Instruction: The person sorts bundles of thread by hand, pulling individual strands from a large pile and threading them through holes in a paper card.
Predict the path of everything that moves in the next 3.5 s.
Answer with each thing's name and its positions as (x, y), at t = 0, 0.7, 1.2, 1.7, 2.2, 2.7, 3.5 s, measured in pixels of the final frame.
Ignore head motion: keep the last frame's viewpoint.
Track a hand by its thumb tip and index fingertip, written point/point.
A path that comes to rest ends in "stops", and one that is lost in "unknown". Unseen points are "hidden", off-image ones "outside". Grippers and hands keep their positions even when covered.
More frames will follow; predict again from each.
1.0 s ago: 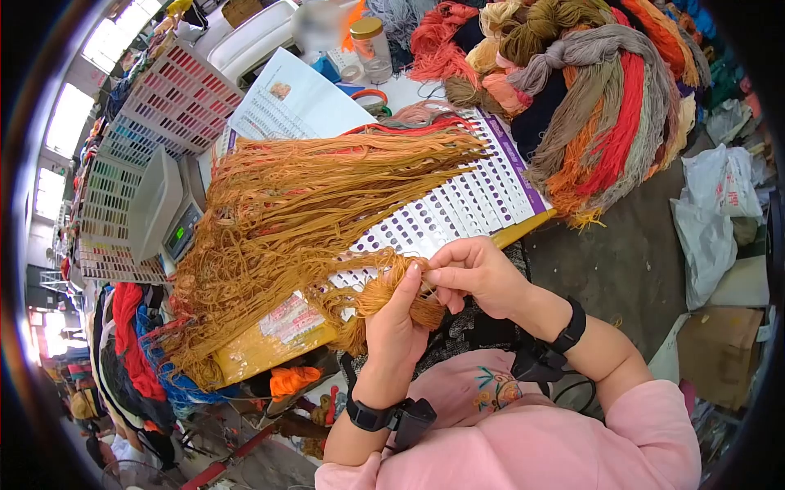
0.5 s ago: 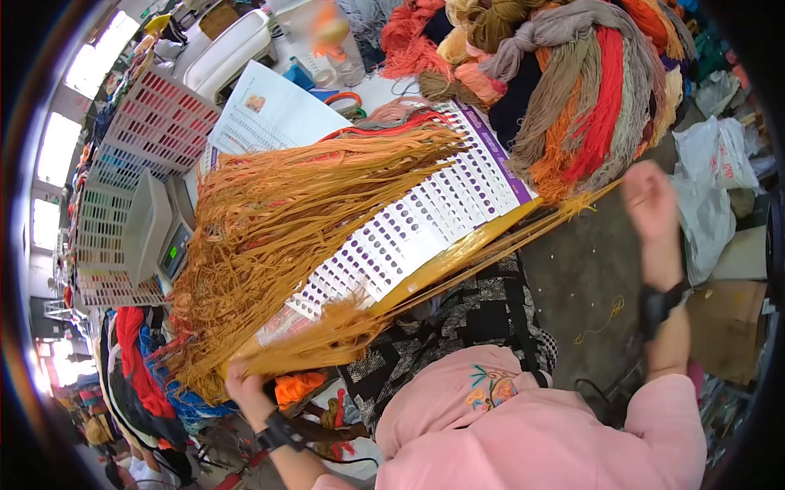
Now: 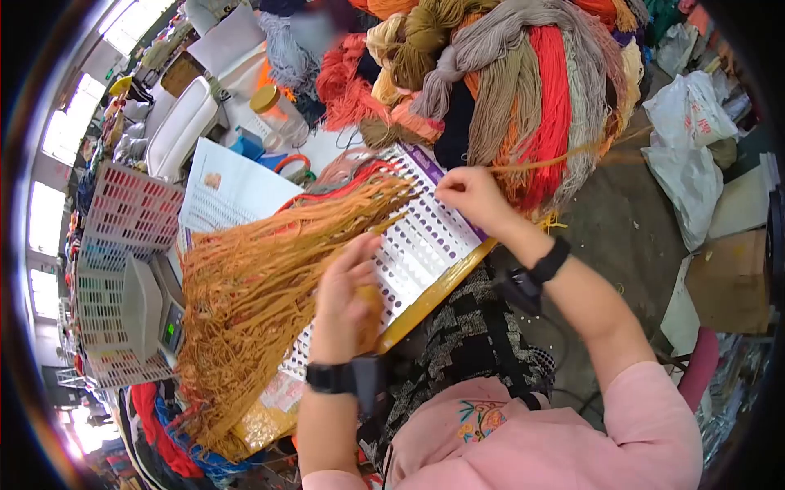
golden-brown thread skein: (367, 309) (380, 226) (391, 218) (281, 380) (328, 351) (318, 355) (271, 365)
golden-brown thread strand: (509, 168) (497, 183) (504, 189) hidden hidden hidden hidden
golden-brown thread strand: hidden hidden hidden hidden hidden (347, 335) (638, 126)
left hand: (355, 247)/(366, 240) (416, 205)/(418, 207) (423, 207)/(427, 212) (234, 326)/(251, 314) (300, 327)/(348, 304) (327, 335)/(345, 319) (222, 338)/(227, 324)
right hand: (443, 194)/(444, 194) (430, 215)/(425, 198) (435, 202)/(429, 195) (425, 220)/(423, 196) (347, 332)/(346, 336) (358, 330)/(357, 336) (587, 142)/(583, 142)

